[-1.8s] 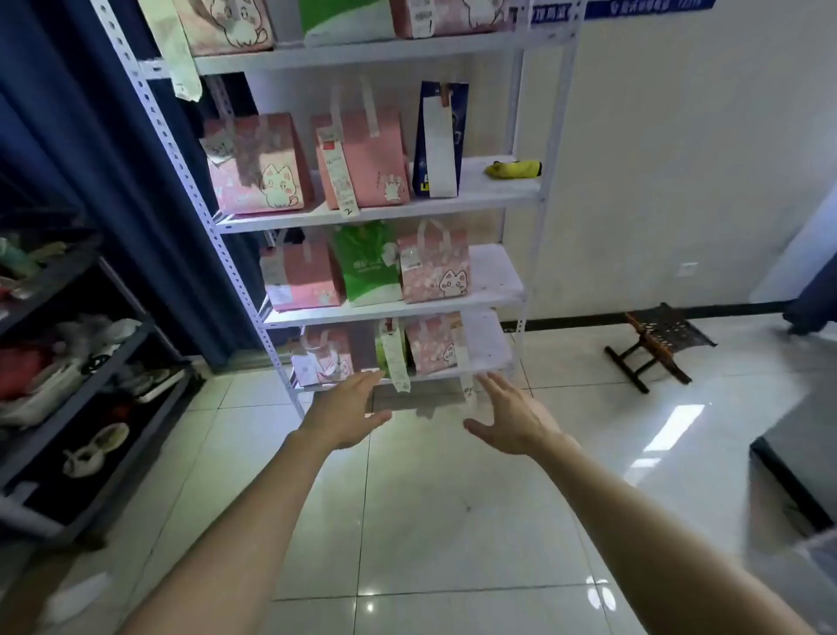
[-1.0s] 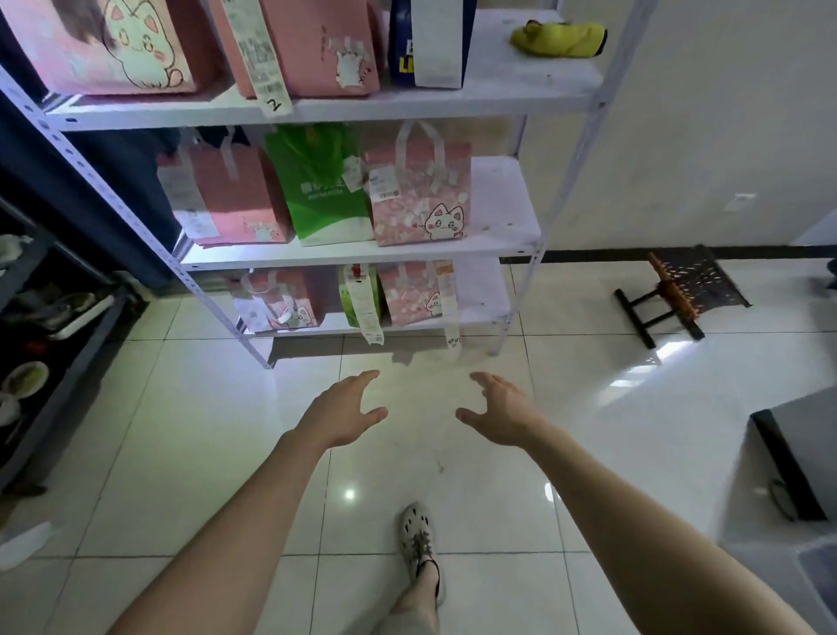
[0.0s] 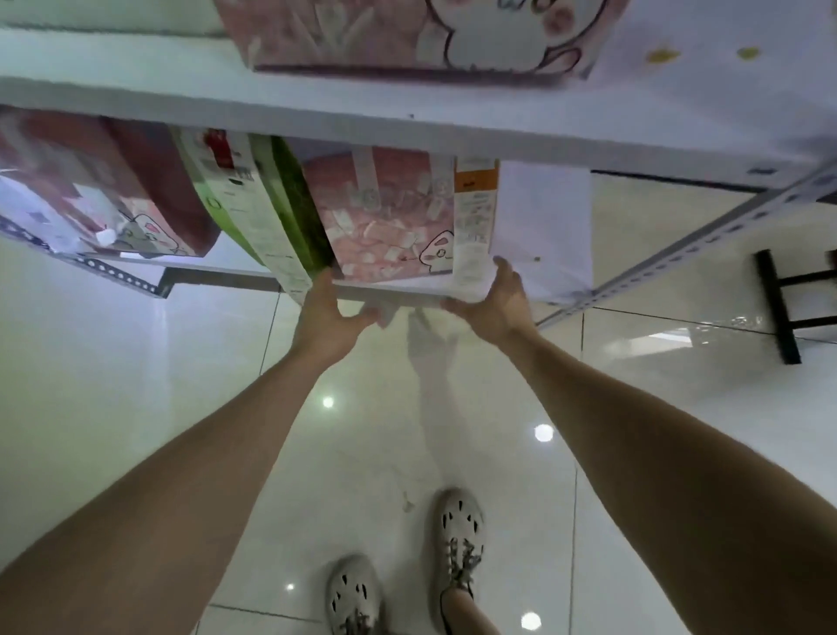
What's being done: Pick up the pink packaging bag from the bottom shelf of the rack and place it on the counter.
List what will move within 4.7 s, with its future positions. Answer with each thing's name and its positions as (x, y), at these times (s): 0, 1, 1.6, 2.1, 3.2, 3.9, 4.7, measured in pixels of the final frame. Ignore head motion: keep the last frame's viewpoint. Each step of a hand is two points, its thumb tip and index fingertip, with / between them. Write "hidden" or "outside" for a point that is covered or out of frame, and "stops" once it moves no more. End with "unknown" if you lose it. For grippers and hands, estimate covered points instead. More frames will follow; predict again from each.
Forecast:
pink cat-print bag with long receipt: (395, 216) (409, 370) hidden hidden hidden hidden hidden
left hand: (390, 306)/(343, 270) (333, 416)/(294, 285) unknown
right hand: (445, 303)/(497, 262) (494, 452)/(569, 350) unknown

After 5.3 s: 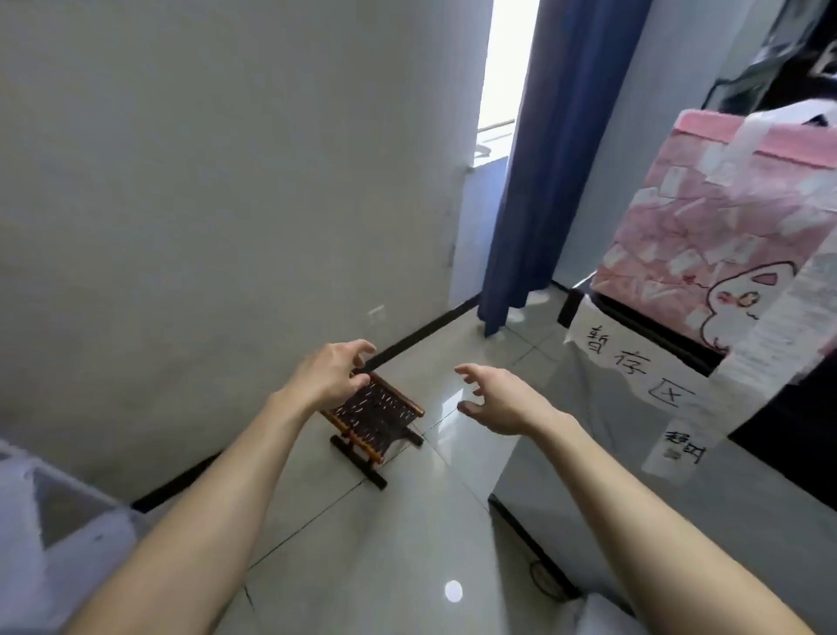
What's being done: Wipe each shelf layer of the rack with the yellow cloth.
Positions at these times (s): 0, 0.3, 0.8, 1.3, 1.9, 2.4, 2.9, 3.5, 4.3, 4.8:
left hand: (372, 376)/(378, 348) (210, 502)/(209, 467) outside outside outside outside outside outside outside outside
right hand: (459, 403)/(457, 366) (327, 457)/(317, 422) (88, 530)/(68, 495) outside outside outside outside outside outside outside

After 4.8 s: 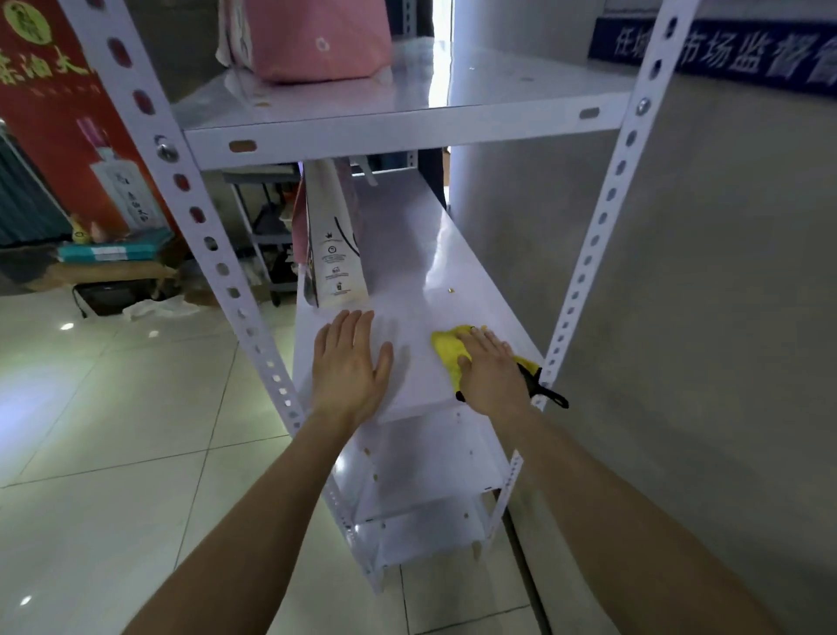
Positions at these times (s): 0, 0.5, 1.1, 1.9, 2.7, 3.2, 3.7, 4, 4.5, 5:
yellow cloth with black trim: (473, 356) (453, 286) (426, 340) (438, 281) (475, 351) (351, 371) (438, 342) (345, 337) (407, 375) (451, 366)
left hand: (383, 342)/(364, 317) (376, 359)/(362, 353) (371, 360)/(360, 356) (372, 364)/(361, 354) (372, 363)/(367, 340) (244, 306)/(168, 272) (258, 279)/(186, 249) (258, 282)/(184, 254) (260, 280)/(193, 247) (225, 273)/(151, 218)
right hand: (465, 357)/(464, 335) (445, 283)/(444, 263) (415, 344)/(409, 322) (430, 279)/(429, 264) (462, 351)/(465, 330) (324, 378)/(315, 358) (427, 343)/(424, 320) (328, 343)/(326, 324) (399, 381)/(393, 354) (453, 362)/(450, 339)

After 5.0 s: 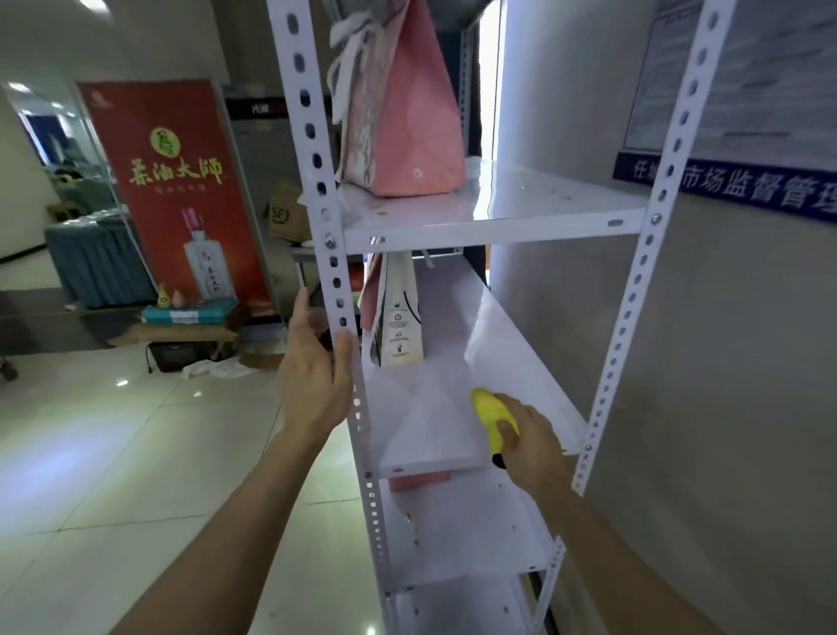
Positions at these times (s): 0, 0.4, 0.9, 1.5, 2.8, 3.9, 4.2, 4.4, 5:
yellow cloth with black trim: (500, 420) (496, 193) (427, 195) (437, 205) (505, 204) (548, 197) (483, 187) (509, 173) (536, 190)
left hand: (343, 323)/(297, 283) (301, 151)/(255, 101) (322, 105)/(266, 32) (318, 108)/(261, 36) (425, 157)/(424, 129) (430, 204)/(425, 206) (434, 201)/(425, 207) (434, 199)/(427, 205) (430, 192)/(430, 199)
right hand: (503, 415)/(499, 396) (504, 193)/(501, 153) (429, 180)/(415, 170) (436, 191)/(406, 180) (515, 190)/(484, 178) (560, 193)/(536, 182) (494, 189)/(473, 172) (517, 174)/(511, 169) (547, 188)/(537, 186)

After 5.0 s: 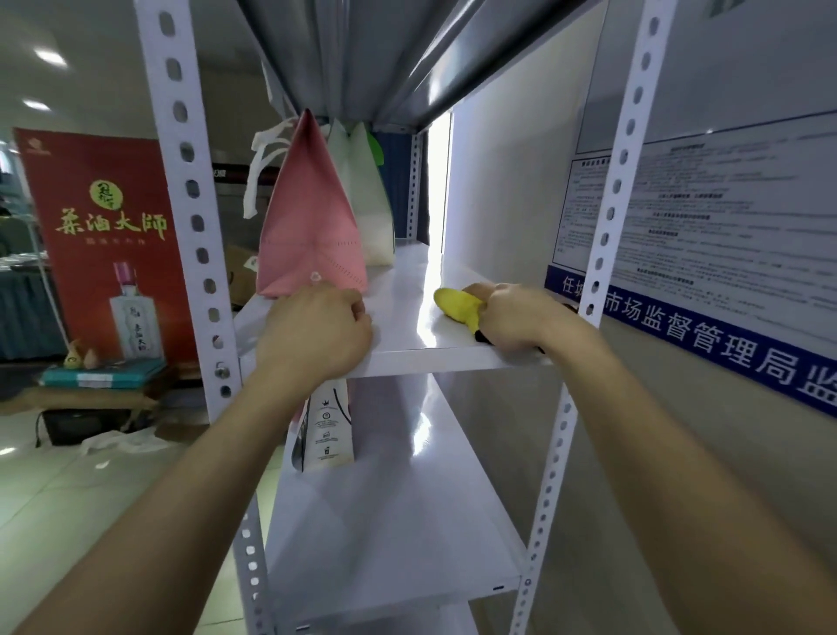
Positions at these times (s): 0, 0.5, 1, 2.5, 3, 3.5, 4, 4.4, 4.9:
yellow cloth with black trim: (468, 309) (339, 317) (360, 333) outside outside outside outside outside outside
left hand: (356, 308)/(359, 310) (188, 275)/(150, 214) (203, 373)/(215, 370) outside outside outside outside outside outside
right hand: (478, 310)/(470, 303) (347, 325)/(334, 309) (372, 329)/(347, 308) outside outside outside/(342, 624) outside outside outside/(300, 624)

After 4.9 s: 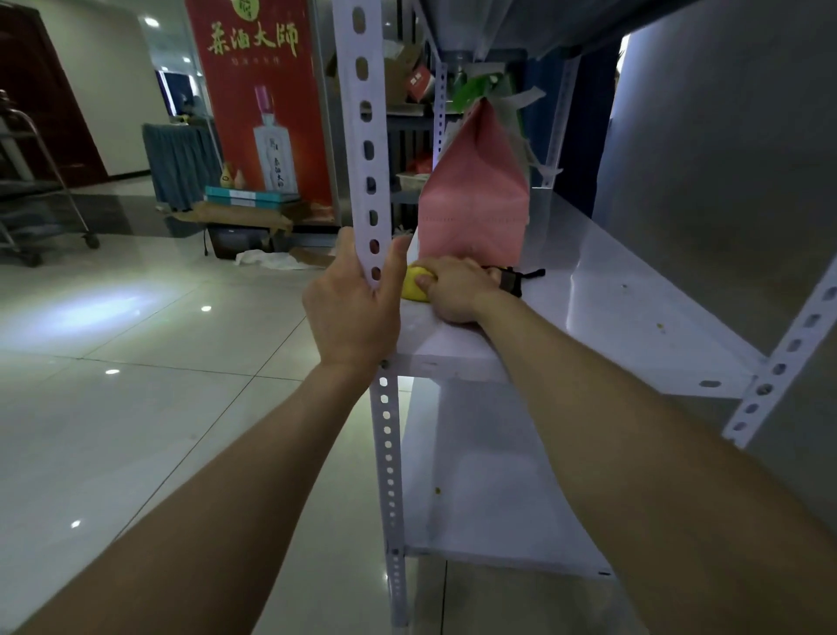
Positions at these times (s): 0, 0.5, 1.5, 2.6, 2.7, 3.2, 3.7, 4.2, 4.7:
yellow cloth with black trim: (434, 281) (492, 322) (575, 257) (583, 270) (570, 258) (601, 299) (501, 317) (633, 311) (466, 303)
left hand: (396, 236)/(373, 248) (401, 241)/(373, 251) (506, 318)/(482, 306) (508, 318)/(483, 309) (510, 315)/(485, 307) (505, 316)/(482, 308) (357, 245)/(312, 194) (393, 254)/(364, 264) (395, 259)/(358, 265)
right hand: (419, 272)/(414, 264) (476, 318)/(464, 300) (578, 259)/(575, 241) (580, 265)/(580, 252) (567, 256)/(571, 242) (597, 298)/(587, 279) (494, 319)/(478, 302) (645, 311)/(634, 294) (462, 301)/(449, 282)

